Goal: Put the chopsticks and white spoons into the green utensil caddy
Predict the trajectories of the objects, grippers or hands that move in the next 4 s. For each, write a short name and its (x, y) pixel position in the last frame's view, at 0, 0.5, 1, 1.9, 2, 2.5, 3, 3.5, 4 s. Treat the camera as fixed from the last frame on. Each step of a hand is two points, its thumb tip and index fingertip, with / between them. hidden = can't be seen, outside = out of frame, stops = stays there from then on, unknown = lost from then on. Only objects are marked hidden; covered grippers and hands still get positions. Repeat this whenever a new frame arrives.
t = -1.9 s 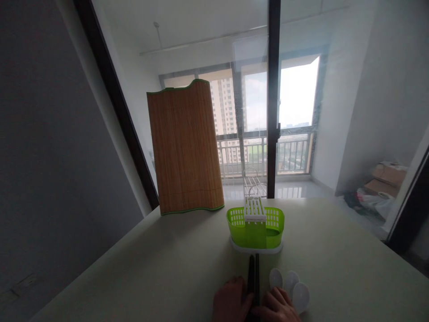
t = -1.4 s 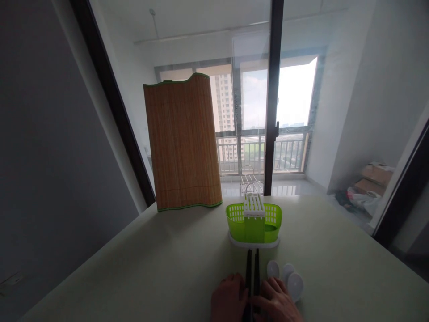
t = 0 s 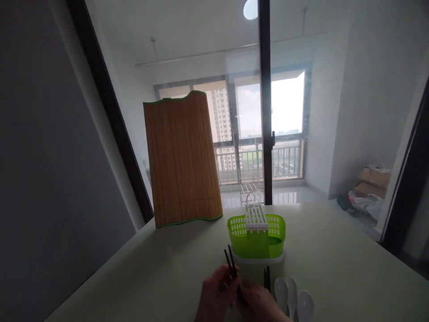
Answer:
pair of black chopsticks: (234, 272) (221, 203) (242, 216) stops
pair of black chopsticks: (265, 278) (265, 278) (265, 278) (265, 278) (267, 293) (265, 294) (255, 285) (235, 283) (236, 253)
left hand: (239, 276)/(238, 274) (223, 204)/(223, 202) (243, 214)/(243, 214) outside/(258, 310) (261, 321)/(258, 310) (252, 318)/(253, 309) (235, 311)/(240, 303) (214, 303)/(219, 297) (237, 270)/(239, 269)
right hand: (239, 302)/(236, 301) (260, 270)/(254, 267) (261, 272)/(257, 277) (267, 267)/(263, 267) (271, 263)/(267, 262) (269, 264)/(265, 264) (267, 267)/(262, 268) (260, 280)/(257, 284) unknown

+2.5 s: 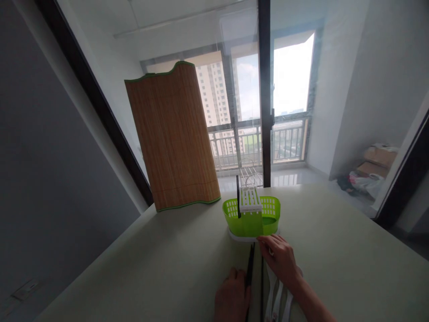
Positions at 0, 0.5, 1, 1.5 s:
pair of black chopsticks: (249, 273) (241, 264) (223, 262) (214, 238)
left hand: (244, 287)/(246, 279) (229, 282)/(234, 275) (210, 275)/(215, 270) (229, 249)/(232, 247)
right hand: (262, 243)/(258, 242) (259, 245)/(255, 246) (253, 256)/(249, 259) unknown

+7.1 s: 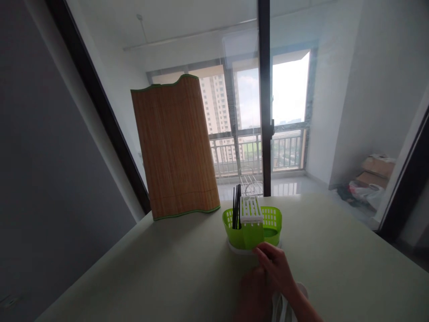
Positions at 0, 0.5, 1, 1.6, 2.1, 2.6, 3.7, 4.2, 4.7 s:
white soup spoon: (275, 304) (237, 269) (224, 213) (228, 210) stops
white soup spoon: (284, 308) (284, 308) (284, 308) (284, 308) (284, 308) (285, 292) (228, 207) stops
left hand: (271, 279)/(270, 276) (236, 250)/(234, 256) (216, 207)/(213, 209) (226, 205)/(224, 207) (252, 244)/(252, 239) (283, 265)/(285, 269) (225, 197)/(223, 199) (226, 208)/(224, 205) (225, 261)/(228, 258)
right hand: (255, 250)/(256, 257) (250, 254)/(248, 254) (246, 263)/(242, 256) (251, 254)/(250, 260) (269, 237)/(267, 243) (265, 239)/(265, 248) (250, 254)/(247, 251) (262, 256)/(259, 257) (293, 285)/(296, 295)

